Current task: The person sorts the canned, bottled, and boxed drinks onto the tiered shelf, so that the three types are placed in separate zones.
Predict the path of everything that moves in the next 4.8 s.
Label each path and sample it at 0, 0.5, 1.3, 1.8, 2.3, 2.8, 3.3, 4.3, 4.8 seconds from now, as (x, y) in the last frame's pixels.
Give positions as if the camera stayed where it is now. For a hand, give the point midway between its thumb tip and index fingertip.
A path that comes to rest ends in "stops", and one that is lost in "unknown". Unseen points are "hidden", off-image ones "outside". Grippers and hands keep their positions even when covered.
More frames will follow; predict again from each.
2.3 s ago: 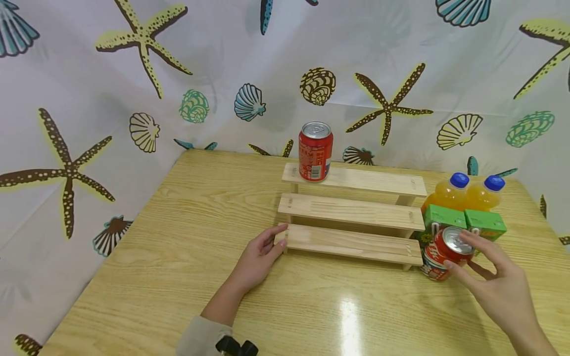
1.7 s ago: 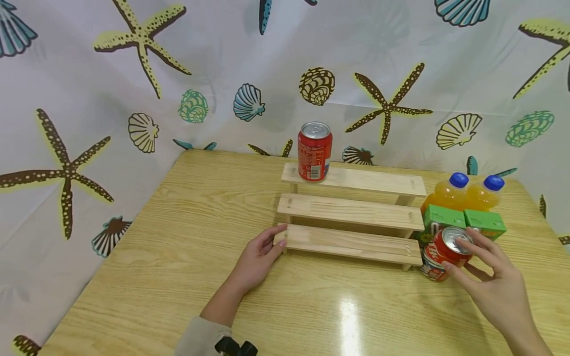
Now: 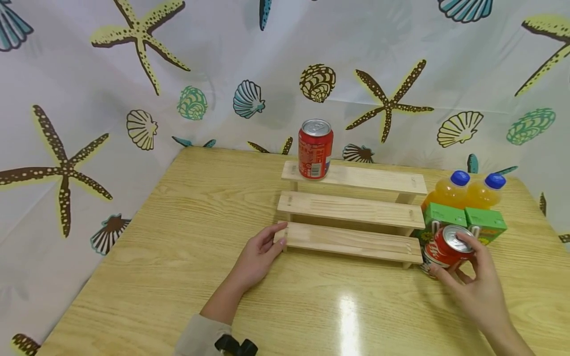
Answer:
red soda can: (447, 251) (447, 251) (448, 252) (448, 251) (452, 251) (457, 248) (457, 245) (446, 235) (441, 229)
right hand: (414, 241) (415, 239) (415, 238) (416, 237) (420, 237) (426, 234) (426, 231) (416, 222) (411, 217)

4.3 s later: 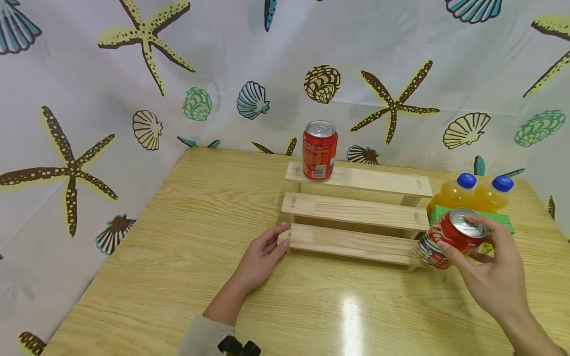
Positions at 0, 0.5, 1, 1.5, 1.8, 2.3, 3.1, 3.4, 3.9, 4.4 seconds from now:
red soda can: (452, 238) (446, 232) (442, 224) (437, 217) (435, 212) (431, 204) (426, 189) (425, 181) (423, 174) (418, 169)
right hand: (421, 225) (416, 219) (413, 213) (410, 205) (407, 200) (402, 193) (396, 178) (397, 170) (393, 163) (388, 157)

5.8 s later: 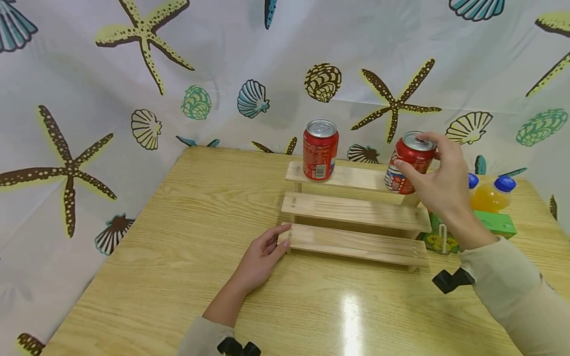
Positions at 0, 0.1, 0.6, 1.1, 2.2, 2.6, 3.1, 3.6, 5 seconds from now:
right hand: (380, 151) (380, 151) (381, 152) (382, 153) (393, 159) (394, 163) (397, 170) (398, 177) (397, 193)

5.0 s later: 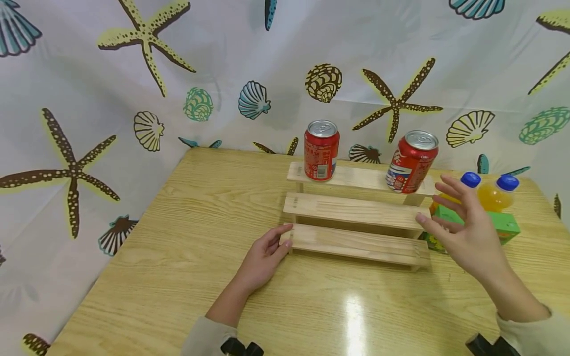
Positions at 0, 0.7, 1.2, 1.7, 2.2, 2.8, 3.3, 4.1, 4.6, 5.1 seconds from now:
right hand: (399, 193) (400, 207) (398, 215) (397, 218) (397, 222) (399, 227) (401, 232) (409, 234) (412, 236) (418, 237)

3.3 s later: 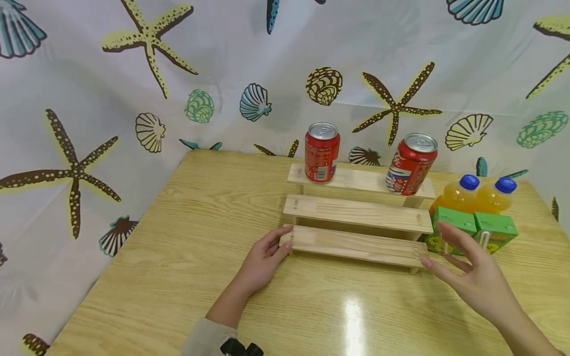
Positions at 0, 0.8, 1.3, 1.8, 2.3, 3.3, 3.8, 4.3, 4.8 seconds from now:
right hand: (401, 233) (408, 236) (411, 238) (418, 239) (422, 239) (429, 242) (434, 242) (440, 242) (448, 244)

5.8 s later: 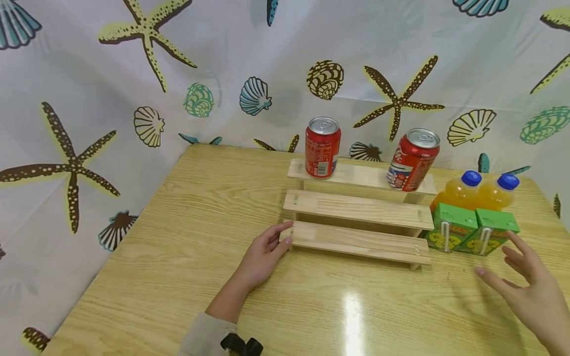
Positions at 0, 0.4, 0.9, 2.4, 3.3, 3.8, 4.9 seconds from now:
right hand: (458, 239) (462, 238) (466, 235) (463, 222) (457, 219) (454, 219) (471, 222)

